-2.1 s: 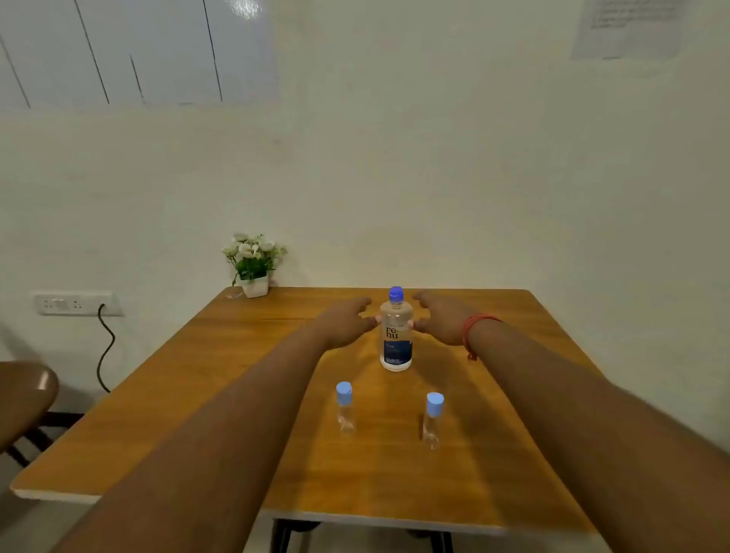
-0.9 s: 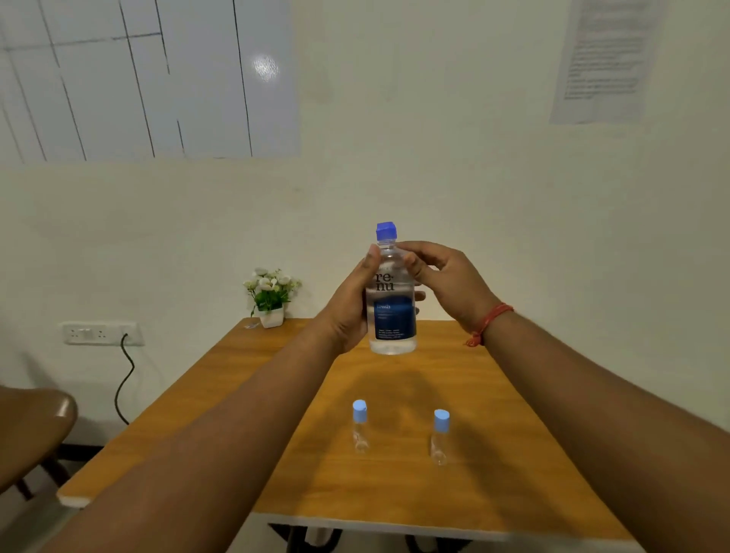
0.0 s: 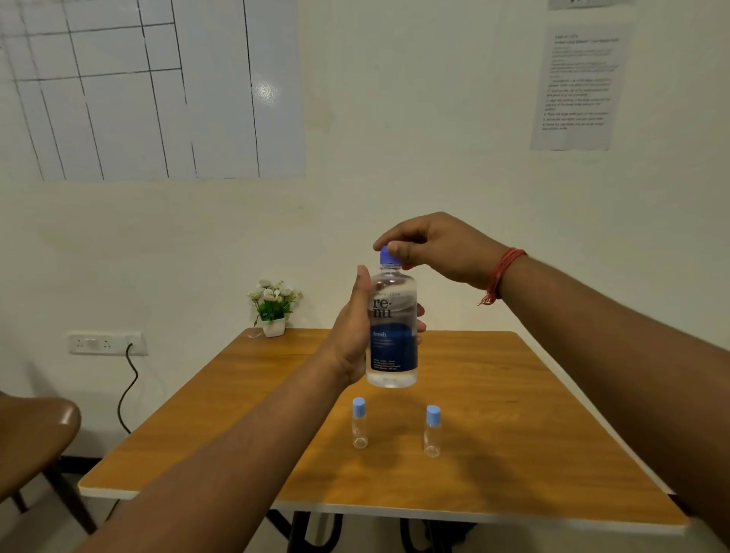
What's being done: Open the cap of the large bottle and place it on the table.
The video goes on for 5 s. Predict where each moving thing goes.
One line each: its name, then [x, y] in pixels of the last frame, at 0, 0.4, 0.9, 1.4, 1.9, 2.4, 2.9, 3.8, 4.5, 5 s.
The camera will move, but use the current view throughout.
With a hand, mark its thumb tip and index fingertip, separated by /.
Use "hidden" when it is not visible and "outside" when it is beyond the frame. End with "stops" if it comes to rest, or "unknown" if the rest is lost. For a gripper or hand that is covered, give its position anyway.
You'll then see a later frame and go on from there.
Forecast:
large clear renu bottle: [392, 328] [391, 328] [384, 328] [384, 328] [387, 328] [390, 329] [388, 333] [390, 331] [398, 345] [403, 380]
dark blue cap: [389, 255] [388, 253] [380, 253] [382, 253] [386, 253] [389, 255] [387, 258] [386, 255] [396, 261] [475, 346]
left hand: [367, 268]/[410, 291] [366, 268]/[409, 287] [357, 267]/[402, 286] [358, 266]/[401, 283] [359, 266]/[403, 284] [364, 269]/[407, 285] [363, 271]/[404, 289] [363, 270]/[406, 288] [374, 285]/[413, 302] [378, 323]/[417, 341]
right hand: [391, 242]/[377, 243] [387, 239]/[378, 238] [386, 245]/[371, 237] [387, 240]/[375, 238] [385, 237]/[380, 239] [387, 232]/[380, 232] [387, 242]/[380, 244] [389, 243]/[380, 240] [400, 250]/[393, 246] [464, 346]/[471, 342]

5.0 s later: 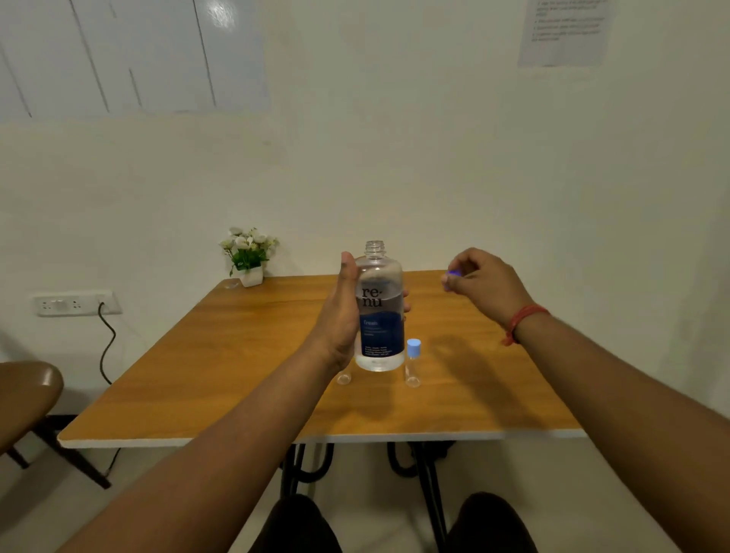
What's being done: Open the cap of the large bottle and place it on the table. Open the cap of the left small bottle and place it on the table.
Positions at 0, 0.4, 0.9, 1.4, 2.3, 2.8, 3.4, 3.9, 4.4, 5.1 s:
large clear renu bottle: [379, 311] [385, 323] [390, 320] [390, 322] [448, 331] [456, 333] stops
dark blue cap: [454, 275] [500, 365] stops
small clear bottle: [344, 375] [344, 375] [344, 375] [344, 375] [344, 375] [344, 375] [344, 375] [344, 375] [338, 350] [370, 260]
light blue cap: [338, 345] [338, 345] [338, 345] [338, 345] [338, 345] [338, 345] [338, 345] [337, 343] [345, 322] [371, 222]
left hand: [351, 255]/[394, 274] [359, 269]/[394, 284] [364, 266]/[401, 283] [364, 267]/[405, 282] [325, 311]/[343, 318] [295, 343]/[302, 346] [323, 355]/[315, 338] [319, 351]/[322, 336] [322, 333]/[336, 335] [360, 230]/[390, 243]
right hand: [443, 277]/[450, 273] [490, 368]/[499, 361] [447, 293]/[444, 294] [383, 285]/[369, 257] [440, 311]/[434, 284] [452, 323]/[451, 280] [460, 261]/[466, 238] [328, 347]/[325, 333] [346, 326]/[338, 316] [373, 222]/[362, 214]

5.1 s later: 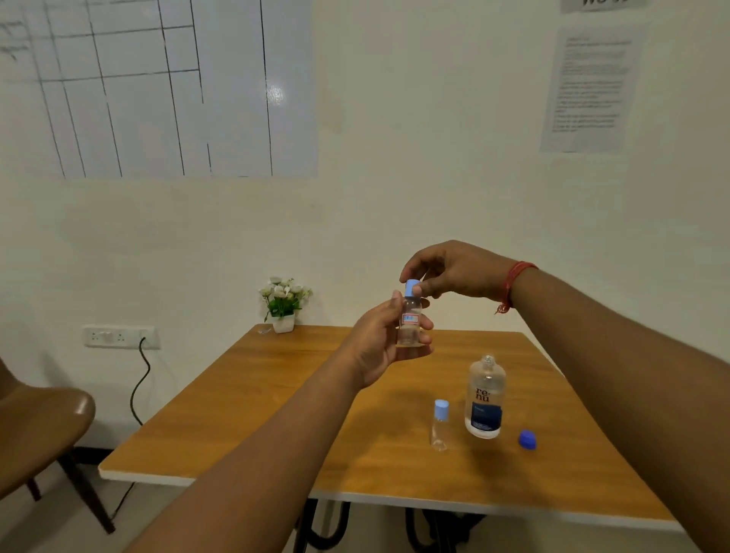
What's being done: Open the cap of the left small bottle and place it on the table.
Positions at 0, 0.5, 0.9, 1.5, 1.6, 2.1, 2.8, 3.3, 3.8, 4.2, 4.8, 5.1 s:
small clear bottle: [409, 322] [417, 307] [414, 311] [411, 312] [410, 313] [410, 314] [409, 315] [410, 313] [411, 312] [410, 314] [409, 319] [409, 320]
left hand: [399, 293]/[426, 306] [404, 277]/[430, 290] [403, 278]/[430, 293] [399, 283]/[425, 293] [400, 284]/[425, 294] [398, 284]/[423, 295] [396, 285]/[423, 295] [398, 282]/[425, 293] [398, 282]/[424, 293] [399, 285]/[425, 295] [397, 291]/[422, 301] [398, 290]/[423, 301]
right hand: [412, 287]/[402, 280] [404, 259]/[409, 274] [404, 264]/[404, 276] [406, 260]/[399, 265] [407, 258]/[405, 264] [409, 265]/[399, 270] [413, 263]/[405, 264] [416, 267]/[408, 266] [413, 266]/[412, 266] [417, 264]/[410, 261] [419, 272]/[411, 269] [412, 277]/[409, 275]

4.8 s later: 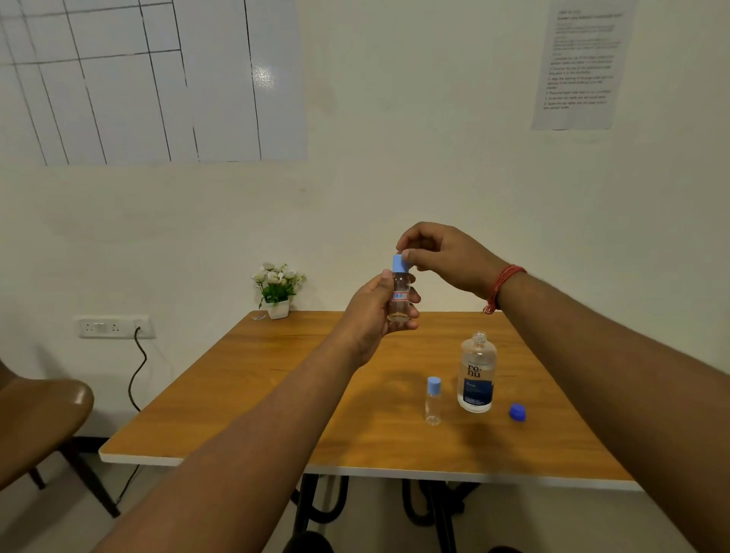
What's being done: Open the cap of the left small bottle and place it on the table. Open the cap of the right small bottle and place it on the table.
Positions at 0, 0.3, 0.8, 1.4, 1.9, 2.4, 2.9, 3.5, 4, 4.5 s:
small clear bottle: [399, 298] [399, 298] [401, 298] [400, 299] [400, 303] [398, 310] [384, 371] [383, 405] stops
light blue cap: [400, 263] [401, 264] [401, 264] [401, 265] [400, 268] [408, 260] [440, 369] [511, 428] [524, 428] [524, 428]
left hand: [388, 270]/[412, 280] [389, 269]/[414, 280] [388, 269]/[415, 280] [388, 269]/[414, 280] [388, 275]/[414, 286] [386, 284]/[411, 292] [376, 350]/[386, 349] [374, 391]/[385, 385] stops
right hand: [408, 251]/[401, 248] [401, 256]/[399, 254] [400, 256]/[400, 253] [402, 257]/[401, 253] [401, 260]/[398, 256] [408, 257]/[406, 250] [437, 370]/[436, 360] [506, 434]/[507, 420] [520, 432]/[523, 416] [523, 423]/[533, 398]

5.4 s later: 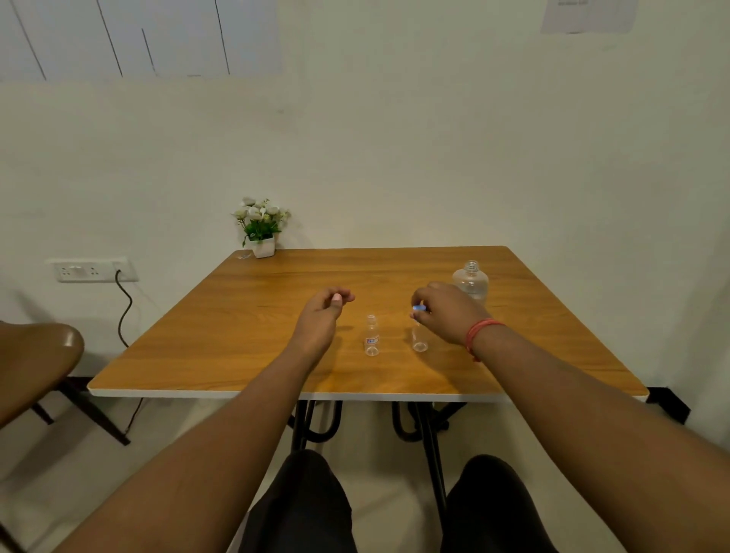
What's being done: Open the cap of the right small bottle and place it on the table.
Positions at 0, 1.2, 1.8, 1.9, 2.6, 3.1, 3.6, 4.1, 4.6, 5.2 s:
small clear bottle: [420, 336] [391, 190] [396, 187] [395, 187] [396, 194] [393, 206] stops
light blue cap: [420, 309] [391, 151] [396, 150] [395, 150] [396, 154] [393, 167] stops
left hand: [337, 294]/[348, 292] [374, 155]/[403, 169] [382, 151]/[412, 165] [381, 149]/[412, 165] [380, 158]/[411, 171] [378, 170]/[406, 181] stops
right hand: [410, 310]/[413, 305] [395, 141]/[376, 144] [379, 126]/[389, 146] [379, 126]/[389, 146] [382, 125]/[388, 139] [390, 143]/[382, 146] [389, 147]/[382, 151] [386, 145]/[389, 151] [398, 147]/[384, 151] [398, 159]/[386, 156]

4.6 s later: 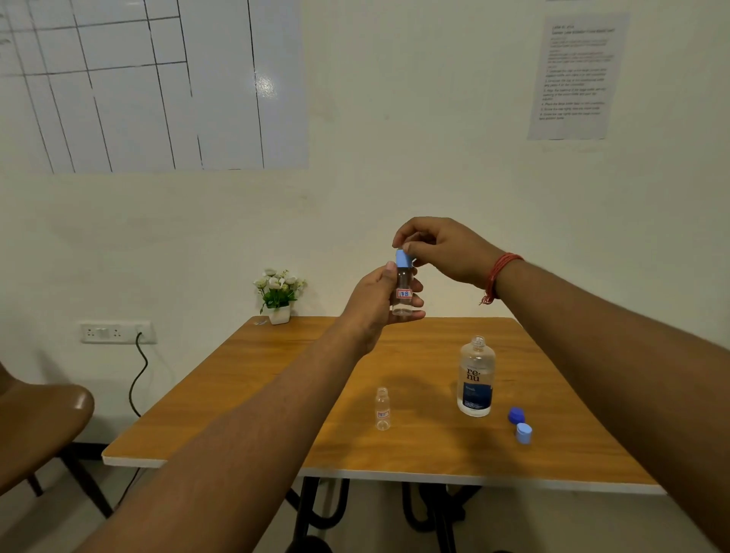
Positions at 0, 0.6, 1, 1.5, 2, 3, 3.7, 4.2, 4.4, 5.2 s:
small clear bottle: [404, 293] [404, 293] [404, 291] [404, 292] [404, 297] [407, 298] [405, 299] [414, 322] [426, 359] [436, 418]
light blue cap: [403, 258] [403, 260] [404, 258] [404, 258] [403, 261] [407, 262] [406, 263] [423, 260] [446, 294] [521, 436]
left hand: [392, 261]/[414, 270] [392, 263]/[415, 272] [392, 261]/[416, 269] [393, 262]/[416, 270] [393, 265]/[414, 274] [396, 267]/[417, 277] [395, 269]/[418, 281] [402, 291]/[421, 297] [417, 330]/[431, 328] [429, 400]/[445, 402]
right hand: [408, 242]/[396, 244] [408, 251]/[398, 248] [406, 246]/[402, 246] [407, 244]/[407, 245] [413, 250]/[408, 248] [409, 253]/[410, 253] [407, 257]/[405, 255] [426, 256]/[424, 251] [447, 291]/[446, 288] [518, 442]/[520, 432]

